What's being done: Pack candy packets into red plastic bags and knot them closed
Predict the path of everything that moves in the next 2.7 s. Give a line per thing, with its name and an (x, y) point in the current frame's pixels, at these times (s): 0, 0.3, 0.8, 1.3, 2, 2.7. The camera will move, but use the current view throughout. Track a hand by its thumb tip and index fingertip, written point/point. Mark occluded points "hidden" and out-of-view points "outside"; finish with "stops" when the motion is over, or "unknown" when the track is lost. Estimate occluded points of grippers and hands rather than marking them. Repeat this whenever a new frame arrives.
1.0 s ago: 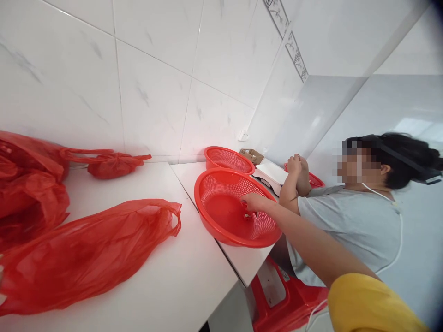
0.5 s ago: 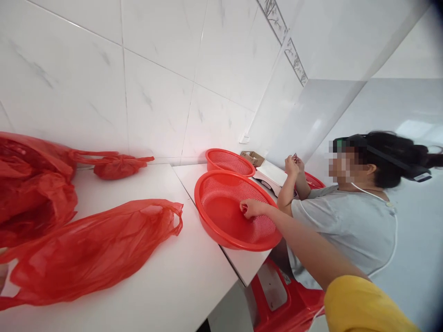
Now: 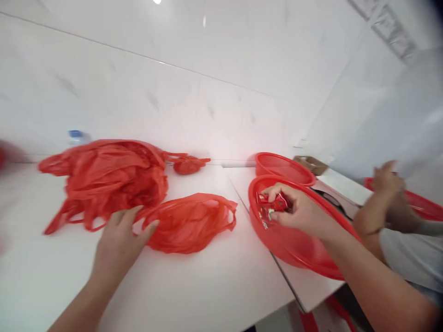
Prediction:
red candy packets: (273, 206) (194, 225) (185, 217) hidden hidden hidden
red plastic bag: (188, 223) (185, 225) (188, 218) (200, 194) (195, 208) (193, 210)
left hand: (152, 220)/(138, 205) (151, 222)/(142, 208) (148, 222)/(135, 205) (162, 174)/(153, 157) (135, 238)/(125, 205) (162, 200)/(161, 197)
right hand: (266, 219)/(264, 210) (205, 227)/(194, 230) (223, 216)/(220, 205) (229, 184)/(234, 167) (223, 220)/(248, 190) (220, 191)/(218, 188)

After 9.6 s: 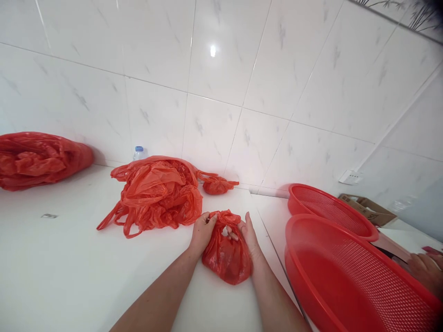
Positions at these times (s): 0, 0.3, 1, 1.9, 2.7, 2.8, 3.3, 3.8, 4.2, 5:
red plastic bag: (227, 251) (227, 251) (225, 250) (228, 248) (228, 250) (227, 254) (228, 254) (235, 246) (222, 261) (107, 262)
left hand: (218, 215)/(216, 223) (219, 216)/(216, 223) (223, 222)/(219, 225) (224, 224)/(221, 223) (182, 249)/(182, 250) (183, 254)/(185, 242) (213, 264)/(213, 246) (211, 231)/(213, 246) (212, 249)/(206, 225) unknown

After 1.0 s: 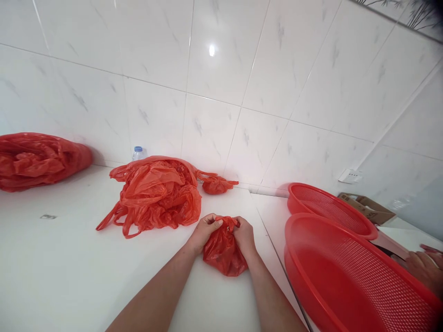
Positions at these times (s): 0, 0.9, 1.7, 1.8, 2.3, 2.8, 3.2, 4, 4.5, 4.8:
red plastic bag: (225, 249) (228, 247) (228, 249) (226, 253) (228, 253) (234, 246) (222, 261) (107, 262) outside outside
left hand: (222, 222)/(219, 224) (223, 224)/(220, 223) (181, 248)/(181, 250) (182, 254)/(185, 242) (213, 264)/(213, 246) (211, 231)/(213, 245) (212, 248)/(205, 224) unknown
right hand: (232, 225)/(229, 223) (239, 222)/(237, 214) (260, 223)/(264, 221) (261, 227)/(263, 221) (249, 234)/(242, 236) (253, 224)/(252, 228) (240, 234)/(238, 236) (218, 239)/(216, 243) (209, 239)/(206, 228) (187, 237)/(192, 214)

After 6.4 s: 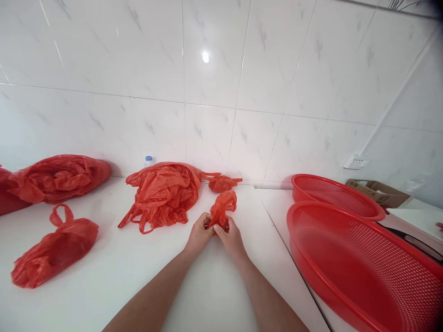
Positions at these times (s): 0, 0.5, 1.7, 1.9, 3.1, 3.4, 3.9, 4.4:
red plastic bag: (223, 208) (226, 214) (233, 212) (234, 212) (223, 233) (225, 225) (219, 232) (217, 226)
left hand: (217, 224)/(213, 223) (208, 217)/(202, 221) (217, 226)/(216, 220) (220, 227)/(223, 223) (200, 219)/(203, 212) (201, 222)/(201, 205) (210, 230)/(213, 218) (200, 223)/(200, 223)
right hand: (218, 224)/(220, 220) (248, 215)/(247, 215) (225, 220)/(227, 219) (230, 217)/(232, 217) (240, 223)/(240, 220) (248, 219)/(247, 219) (236, 218)/(237, 207) (215, 229)/(219, 228)

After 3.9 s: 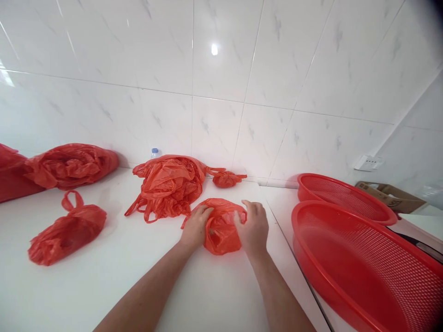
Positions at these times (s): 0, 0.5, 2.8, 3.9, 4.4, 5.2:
red plastic bag: (222, 226) (221, 220) (227, 233) (228, 234) (227, 239) (227, 234)
left hand: (214, 223)/(216, 212) (204, 216)/(203, 216) (222, 240)/(219, 226) (219, 247)/(221, 219) (216, 257)/(223, 222) (239, 269)/(239, 278)
right hand: (240, 213)/(241, 202) (219, 223)/(222, 222) (239, 226)/(240, 235) (239, 220)/(240, 233) (229, 233)/(229, 219) (237, 227)/(232, 218)

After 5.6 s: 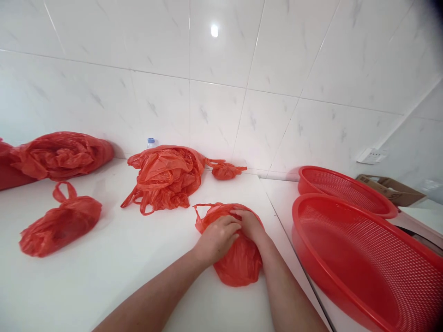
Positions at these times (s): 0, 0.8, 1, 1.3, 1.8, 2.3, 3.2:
red plastic bag: (234, 245) (228, 239) (227, 236) (235, 233) (232, 226) (229, 225) (238, 233)
right hand: (234, 219)/(227, 212) (249, 229)/(251, 229) (252, 220)/(249, 220) (270, 204)/(265, 208) unknown

